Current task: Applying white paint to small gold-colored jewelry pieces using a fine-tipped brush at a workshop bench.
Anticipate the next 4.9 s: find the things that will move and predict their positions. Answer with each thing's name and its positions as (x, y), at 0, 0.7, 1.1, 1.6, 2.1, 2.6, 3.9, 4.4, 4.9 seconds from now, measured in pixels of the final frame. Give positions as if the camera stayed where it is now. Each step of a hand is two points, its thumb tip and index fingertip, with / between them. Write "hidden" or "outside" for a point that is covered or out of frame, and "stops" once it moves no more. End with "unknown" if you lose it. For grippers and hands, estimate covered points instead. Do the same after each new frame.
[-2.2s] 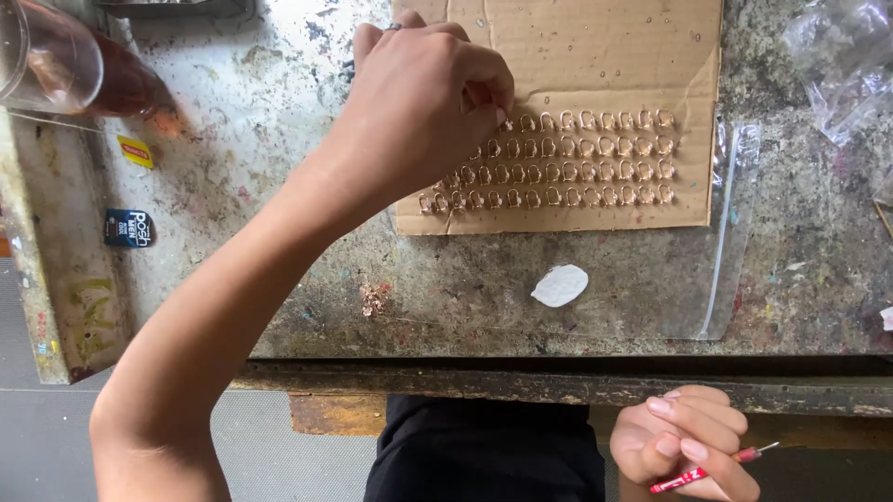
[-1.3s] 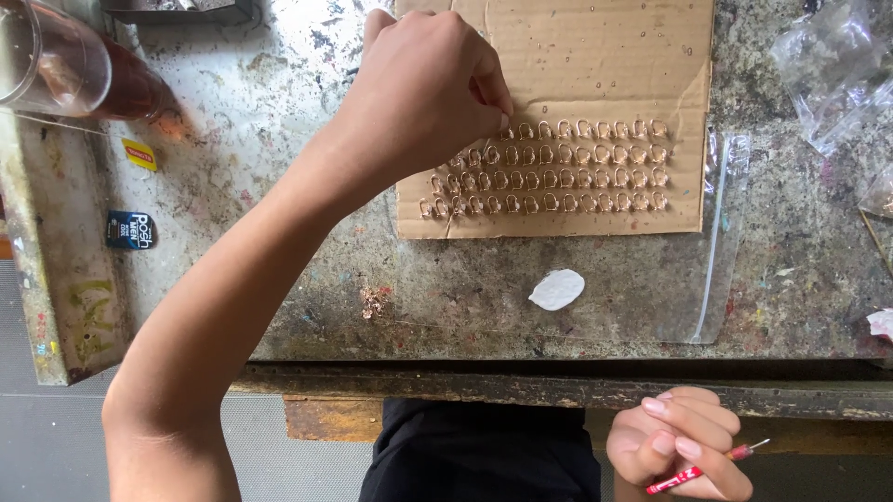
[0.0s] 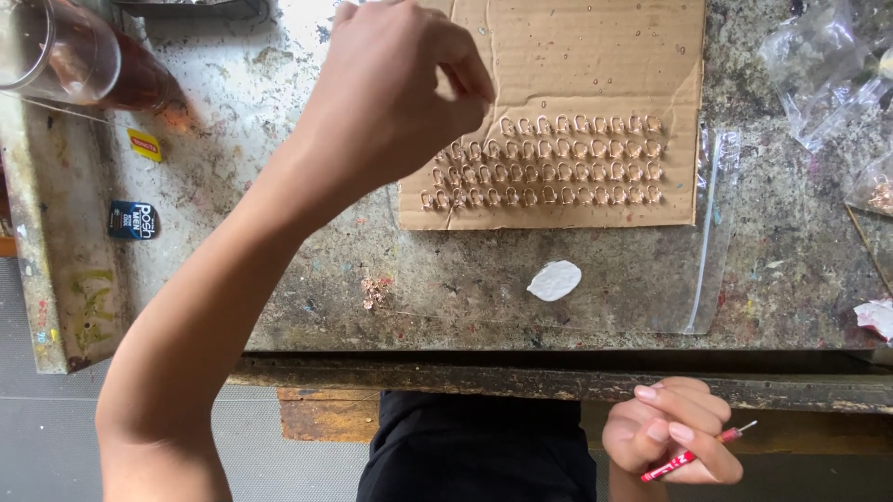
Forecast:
red fine-tipped brush: (694, 453) (683, 458) (681, 463) (665, 455) (617, 361) (607, 350) (595, 346) (605, 352) (510, 379)
small gold earring: hidden hidden (367, 316) (370, 324) (451, 365) (463, 370) (453, 347) (453, 346) (449, 338)
left hand: (478, 93)/(490, 106) (366, 318)/(355, 309) (356, 315)/(357, 315) (344, 329)/(363, 325) (439, 372)/(441, 376) (459, 369)/(459, 372) (444, 349)/(441, 344) (444, 343)/(443, 342) (435, 336)/(435, 334)
right hand: (671, 426)/(687, 433) (680, 440)/(696, 408) (681, 443)/(681, 398) (638, 425)/(669, 431) (592, 332)/(605, 341) (585, 330)/(599, 335) (575, 333)/(586, 335) (587, 335)/(608, 341) (479, 372)/(484, 370)

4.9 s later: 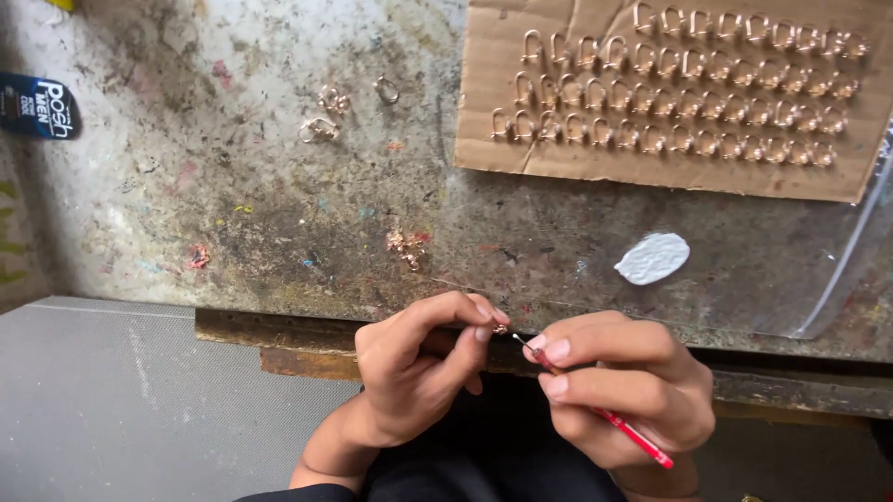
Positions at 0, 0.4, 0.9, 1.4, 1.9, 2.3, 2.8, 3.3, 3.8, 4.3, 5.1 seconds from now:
red fine-tipped brush: (596, 404) (590, 400) (581, 397) (577, 397) (576, 397) stops
right hand: (548, 387)/(557, 387) (528, 358)/(549, 358) (523, 361)/(544, 358) stops

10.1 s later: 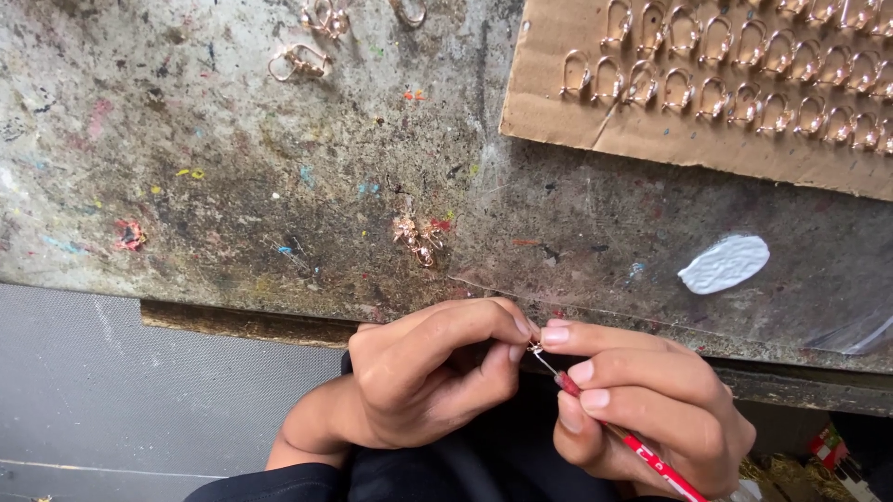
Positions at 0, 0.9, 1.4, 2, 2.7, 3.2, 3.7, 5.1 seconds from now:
red fine-tipped brush: (628, 436) (816, 380) (834, 382) (814, 381) (843, 443) (671, 448) (647, 435) (638, 432)
right hand: (565, 399)/(596, 396) (767, 315)/(773, 329) (784, 313)/(793, 326) (768, 322)/(776, 327) (770, 387)/(809, 393) (592, 393)/(617, 395) (578, 393)/(599, 392) (569, 395)/(603, 392)

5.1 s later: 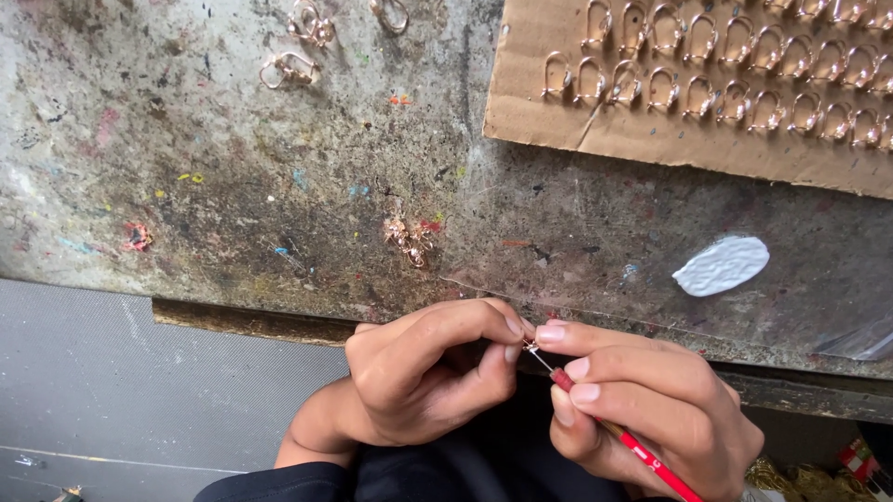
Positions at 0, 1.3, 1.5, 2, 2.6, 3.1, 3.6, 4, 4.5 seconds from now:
red fine-tipped brush: (622, 435) (625, 435) (622, 436) (623, 435) (624, 434) (617, 437) (657, 489) outside outside
small gold earring: (530, 346) (527, 345) (527, 346) (528, 345) (526, 345) (525, 347) (529, 350) (540, 348) (754, 445)
left hand: (513, 345)/(505, 327) (505, 345)/(503, 326) (505, 345)/(503, 326) (505, 343)/(503, 326) (503, 345)/(501, 326) (503, 345)/(502, 326) (509, 346)/(507, 334) (509, 343)/(515, 342) outside/(704, 460)
right hand: (555, 397)/(588, 394) (559, 396)/(593, 393) (556, 397)/(589, 394) (557, 398)/(591, 396) (557, 394)/(594, 392) (551, 396)/(582, 400) (598, 462)/(637, 457) (654, 474)/(678, 466) (675, 471)/(695, 466)

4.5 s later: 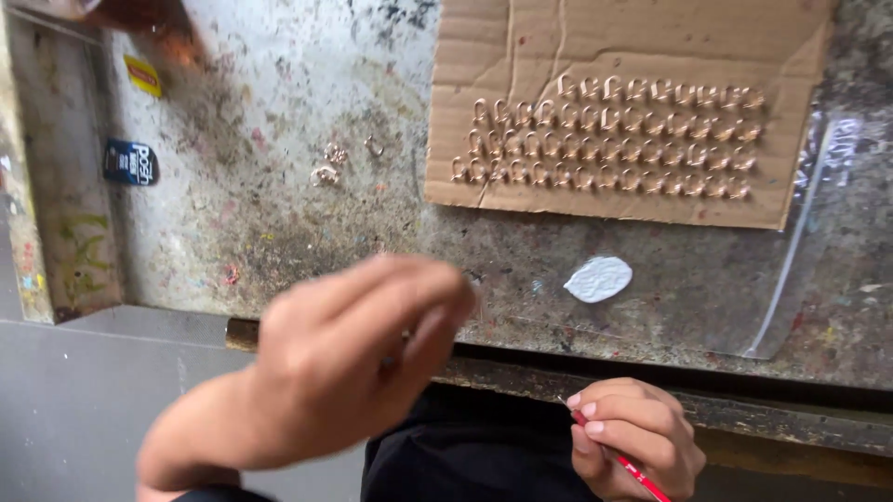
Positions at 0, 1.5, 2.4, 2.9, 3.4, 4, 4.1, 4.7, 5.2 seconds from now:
red fine-tipped brush: (619, 457) (619, 438) (625, 447) (628, 448) (629, 447) (629, 449) (629, 450) (632, 448) (624, 446)
small gold earring: (473, 289) (545, 79) stops
left hand: (450, 309)/(462, 301) (528, 47)/(540, 66) (510, 56)/(525, 51) (267, 373)/(272, 412) (175, 383)/(178, 403) (271, 231)/(270, 237) (279, 216)/(277, 221) (377, 455)/(357, 446) (368, 333)/(354, 318)
right hand: (578, 428)/(597, 426) (588, 411)/(601, 413) stops

